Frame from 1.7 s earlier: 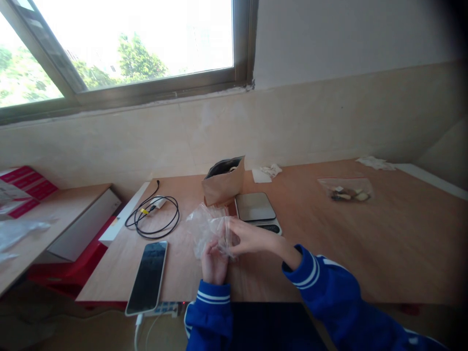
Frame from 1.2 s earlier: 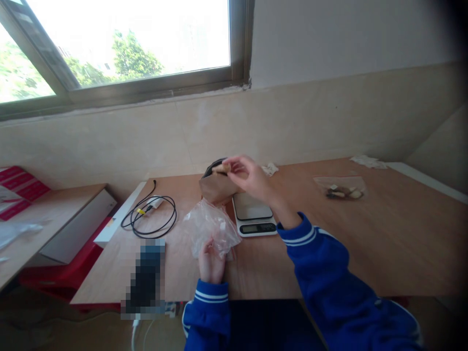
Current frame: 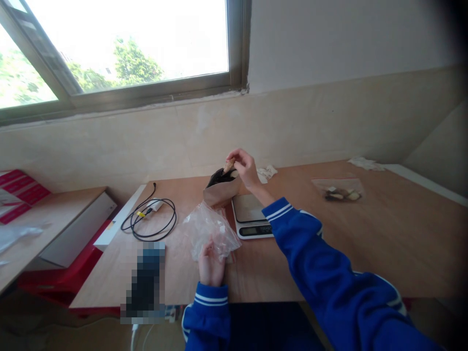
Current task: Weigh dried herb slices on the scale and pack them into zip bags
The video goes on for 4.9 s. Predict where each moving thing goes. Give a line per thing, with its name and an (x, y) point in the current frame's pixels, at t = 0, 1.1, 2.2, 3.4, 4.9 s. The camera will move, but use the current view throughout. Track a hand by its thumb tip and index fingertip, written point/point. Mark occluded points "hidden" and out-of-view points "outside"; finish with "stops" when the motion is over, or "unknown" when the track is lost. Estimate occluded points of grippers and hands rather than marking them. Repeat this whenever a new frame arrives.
clear zip bag with red seal: (211, 233) (211, 234) (226, 237) (208, 232) (208, 232)
clear zip bag with red seal: (339, 190) (339, 190) (339, 190) (342, 187) (312, 247)
handful of brown and tan herb slices: (334, 193) (334, 193) (334, 193) hidden (310, 245)
white dried herb slices: (354, 196) (354, 196) (354, 196) (357, 192) (312, 267)
left hand: (215, 242)/(214, 232) (214, 243)/(213, 232) (222, 241)/(222, 229) (192, 212)/(175, 209) (279, 250)/(276, 243)
right hand: (234, 162)/(231, 158) (223, 173)/(218, 163) (234, 209)/(227, 206) (320, 200)/(334, 190) (327, 231)/(324, 234)

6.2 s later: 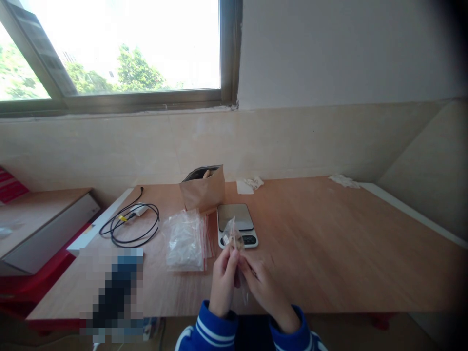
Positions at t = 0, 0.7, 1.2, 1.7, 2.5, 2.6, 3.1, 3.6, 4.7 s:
clear zip bag with red seal: (234, 248) (231, 254) (258, 255) (262, 257) (248, 262) (248, 262) (250, 259) (233, 253) (180, 233)
handful of brown and tan herb slices: hidden hidden (254, 249) (259, 251) (247, 255) (247, 255) (250, 256) (261, 247) (192, 145)
white dried herb slices: hidden hidden (256, 273) (260, 276) (240, 272) (239, 274) (232, 270) (224, 266) (180, 241)
left hand: (237, 251)/(242, 252) (229, 252)/(229, 264) (205, 244)/(207, 257) (242, 254)/(259, 254) (236, 258)/(238, 242) (237, 260)/(238, 242) (241, 260)/(240, 242) (223, 251)/(221, 234) (184, 239)/(187, 227)
right hand: (238, 258)/(225, 260) (239, 255)/(240, 273) (284, 246)/(281, 267) unknown

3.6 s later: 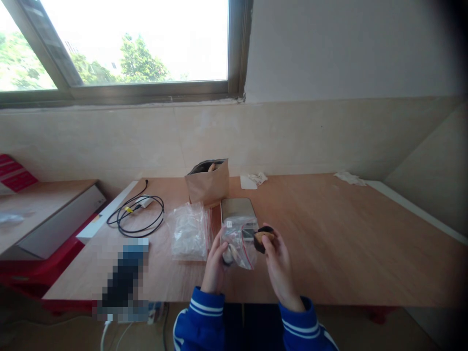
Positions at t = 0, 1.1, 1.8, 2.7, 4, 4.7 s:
clear zip bag with red seal: (239, 243) (192, 226) (190, 227) (192, 226) (197, 227) (196, 232)
handful of brown and tan herb slices: (264, 239) (198, 137) (196, 166) (208, 164) (208, 169) (208, 169)
white dried herb slices: (230, 254) (193, 234) (192, 235) (194, 235) (196, 232) (193, 219)
left hand: (227, 242)/(224, 226) (188, 230)/(190, 219) (188, 231)/(190, 220) (190, 231)/(190, 220) (193, 231)/(197, 225) (194, 232)/(194, 220)
right hand: (265, 237)/(265, 227) (192, 143)/(197, 126) (192, 170)/(191, 157) (207, 159)/(207, 159) (194, 232)/(194, 231) (195, 224)/(191, 217)

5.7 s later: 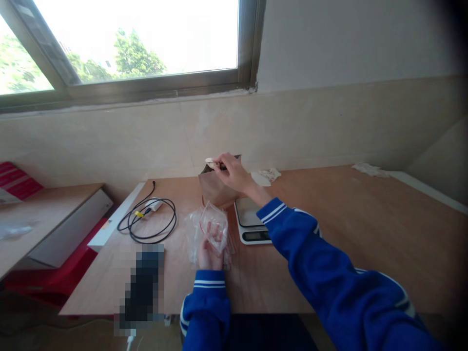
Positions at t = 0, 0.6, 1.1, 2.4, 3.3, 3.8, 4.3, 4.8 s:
clear zip bag with red seal: (211, 228) (214, 227) (262, 230) (227, 233) (236, 239) stops
left hand: (210, 234)/(209, 223) (211, 233)/(209, 222) (242, 236)/(232, 219) (184, 220)/(181, 212) (215, 237)/(210, 222) (214, 239)/(211, 223) (212, 238)/(209, 225) (217, 224)/(216, 224)
right hand: (215, 167)/(215, 166) (241, 172)/(238, 172) (270, 210)/(260, 212) (234, 245)/(231, 250) (305, 212)/(298, 207) (307, 216)/(303, 209) stops

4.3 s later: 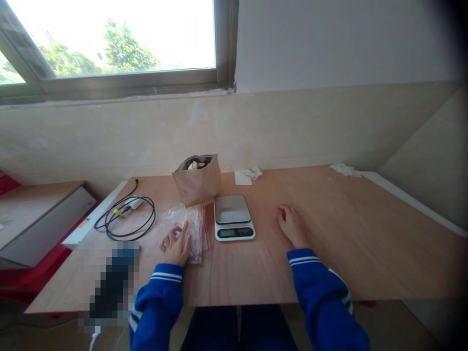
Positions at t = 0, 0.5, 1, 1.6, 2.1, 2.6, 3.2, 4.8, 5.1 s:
left hand: (187, 236)/(186, 223) (188, 223)/(189, 222) (189, 164)/(190, 156) (198, 168)/(206, 165) (199, 163)/(200, 164) (194, 158)/(203, 159) (228, 210)/(241, 202) (202, 167)/(206, 169) (205, 170)/(206, 171)

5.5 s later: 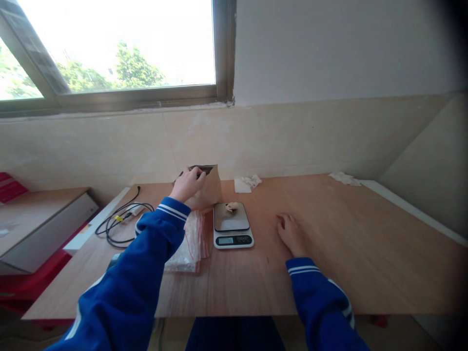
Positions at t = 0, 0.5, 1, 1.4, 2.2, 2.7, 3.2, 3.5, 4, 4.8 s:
dark brown dried herb slice: hidden hidden hidden hidden (201, 170) (225, 216) (226, 219) (221, 224) stops
triangular brown herb slice: hidden hidden hidden hidden (207, 172) (232, 218) (233, 211) (256, 225) (274, 246) (274, 246)
left hand: (205, 174)/(204, 176) (200, 175)/(199, 178) (211, 174)/(202, 183) (209, 175)/(204, 182) (199, 166)/(202, 172) (229, 211)/(227, 217) (226, 205)/(231, 209) (254, 219)/(253, 225) (255, 213)/(262, 210) (202, 180)/(209, 181)

